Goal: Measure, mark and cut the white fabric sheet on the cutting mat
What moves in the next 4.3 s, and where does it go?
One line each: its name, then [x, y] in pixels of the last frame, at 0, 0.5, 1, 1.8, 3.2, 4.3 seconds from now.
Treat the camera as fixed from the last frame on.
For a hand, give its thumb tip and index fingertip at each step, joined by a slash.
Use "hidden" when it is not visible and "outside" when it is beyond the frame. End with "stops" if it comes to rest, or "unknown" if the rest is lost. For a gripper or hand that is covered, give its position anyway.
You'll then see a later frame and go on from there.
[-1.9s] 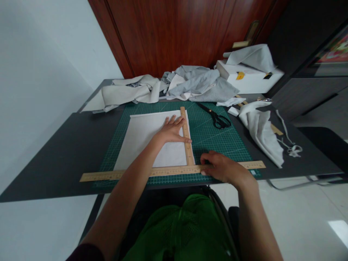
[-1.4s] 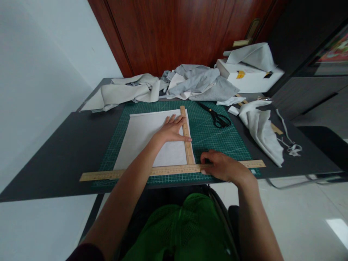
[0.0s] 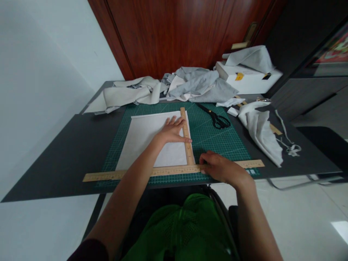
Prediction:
long wooden ruler: [174, 170] [174, 170] [172, 171] [186, 173] [185, 150] [180, 152]
right hand: [204, 169]/[203, 169] [204, 168]/[202, 168] [204, 170]/[202, 168] [211, 173]/[208, 171] [199, 147]/[200, 147] [162, 175]/[166, 172]

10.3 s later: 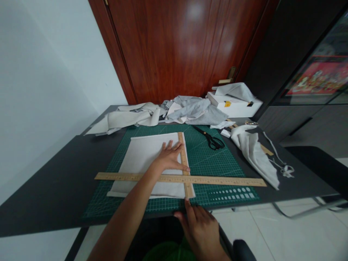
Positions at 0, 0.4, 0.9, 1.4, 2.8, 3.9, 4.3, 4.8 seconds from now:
right hand: [180, 214]/[185, 202] [180, 214]/[185, 201] [180, 213]/[187, 201] [180, 213]/[187, 201] [180, 214]/[186, 199] [181, 213]/[185, 198] [190, 205]/[191, 193] [213, 182]/[208, 175]

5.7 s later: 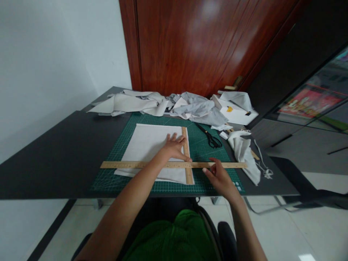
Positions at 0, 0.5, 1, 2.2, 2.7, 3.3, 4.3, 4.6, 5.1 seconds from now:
pink tailor's chalk: hidden [201, 173] [199, 173] [193, 174] [195, 182] [193, 176] [195, 186] [195, 179] [194, 172]
right hand: [204, 169]/[207, 159] [198, 172]/[196, 168] [198, 172]/[196, 172] [195, 176]/[192, 177] [197, 182]/[193, 186] [197, 177]/[193, 180] [199, 186]/[196, 191] [199, 180]/[195, 184] [197, 174]/[193, 175]

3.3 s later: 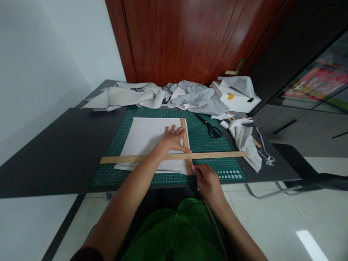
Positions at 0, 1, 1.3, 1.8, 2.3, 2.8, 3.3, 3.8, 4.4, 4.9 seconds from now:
long wooden ruler: [177, 157] [177, 157] [177, 157] [177, 157] [177, 157] [177, 157] [177, 157] [176, 156] [212, 165] [234, 183]
pink tailor's chalk: [193, 167] [195, 177] [195, 170] [193, 163] [193, 166] [218, 165] [215, 154] hidden hidden hidden
right hand: [196, 168]/[192, 171] [198, 177]/[196, 182] [198, 171]/[195, 175] [196, 165]/[192, 166] [195, 166]/[190, 167] [215, 162]/[212, 167] [214, 151]/[213, 156] [204, 158]/[204, 151] [232, 175]/[232, 171] [282, 214]/[280, 204]

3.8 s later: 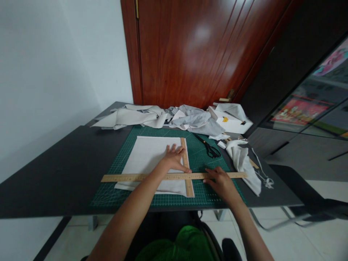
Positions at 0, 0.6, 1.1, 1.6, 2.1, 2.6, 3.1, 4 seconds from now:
long wooden ruler: [177, 176] [214, 187] [238, 209] [252, 181] [230, 141] [223, 140] [222, 140] [221, 143]
right hand: [205, 178]/[205, 172] [234, 198]/[234, 194] [295, 249]/[291, 237] [296, 221]/[292, 211] [229, 140]/[231, 144] [222, 141]/[224, 143] [223, 140]/[226, 138] [194, 134]/[194, 133]

